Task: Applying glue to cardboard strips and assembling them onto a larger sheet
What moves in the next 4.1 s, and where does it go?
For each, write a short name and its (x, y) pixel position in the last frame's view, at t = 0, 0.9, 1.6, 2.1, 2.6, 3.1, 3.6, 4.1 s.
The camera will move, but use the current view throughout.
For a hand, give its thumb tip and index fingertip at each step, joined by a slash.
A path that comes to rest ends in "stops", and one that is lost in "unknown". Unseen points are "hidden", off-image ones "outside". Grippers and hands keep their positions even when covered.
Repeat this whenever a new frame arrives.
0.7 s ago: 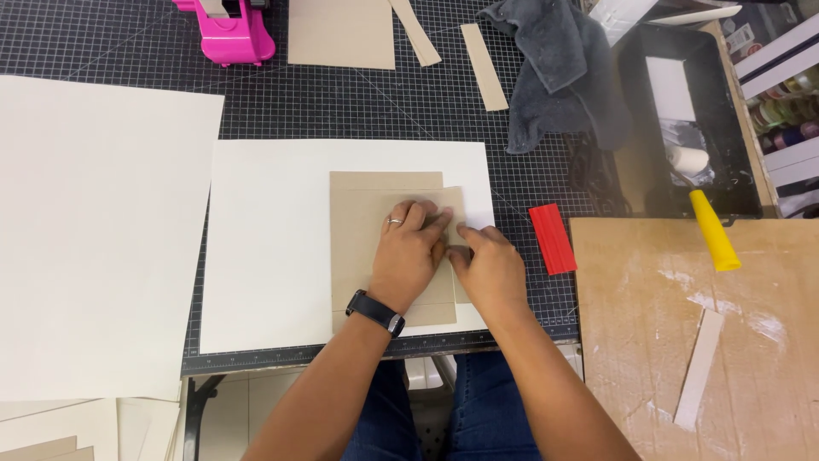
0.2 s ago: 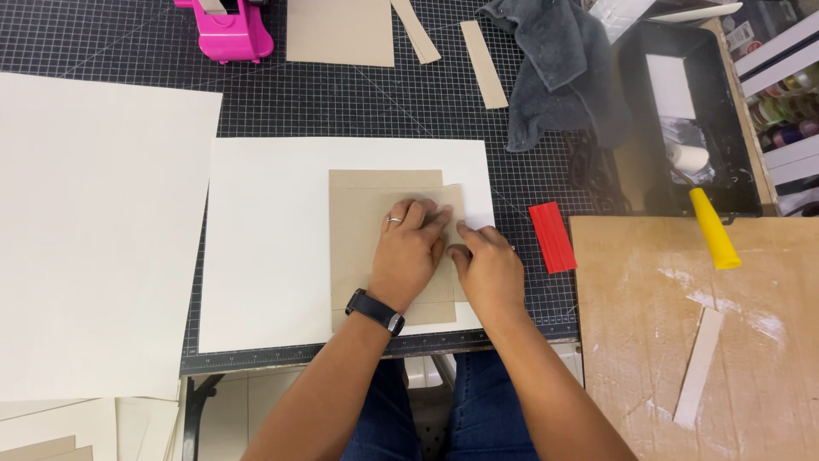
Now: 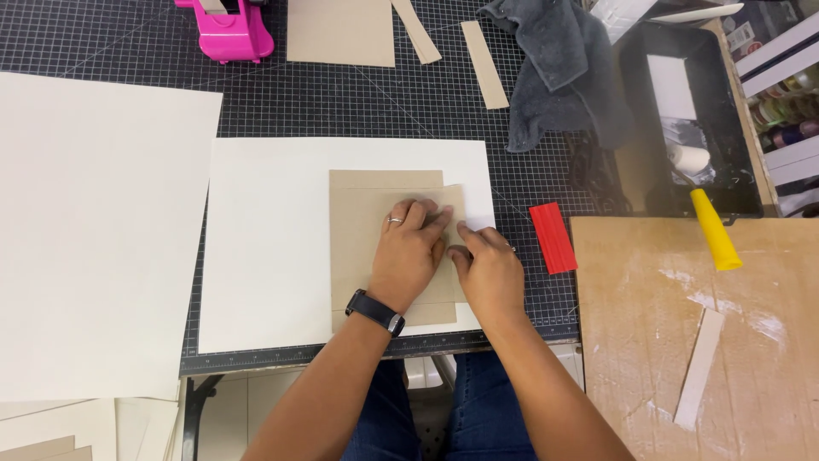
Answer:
white sheet with glued brown cardboard pieces: (347, 245) (347, 245) (347, 245) (347, 245) (347, 245) (354, 246) (382, 260) (383, 257)
left hand: (437, 237)/(449, 215) (450, 252)/(447, 217) (453, 273)/(451, 225) (455, 270)/(462, 227) (464, 284)/(462, 226) (434, 277)/(431, 230) (421, 239)/(410, 202) (425, 275)/(434, 244)
right hand: (452, 253)/(459, 225) (461, 256)/(467, 225) (474, 256)/(476, 227) (476, 253)/(470, 221) (464, 212)/(443, 202) (460, 218)/(443, 200) (510, 319)/(511, 288) (540, 240)/(560, 210)

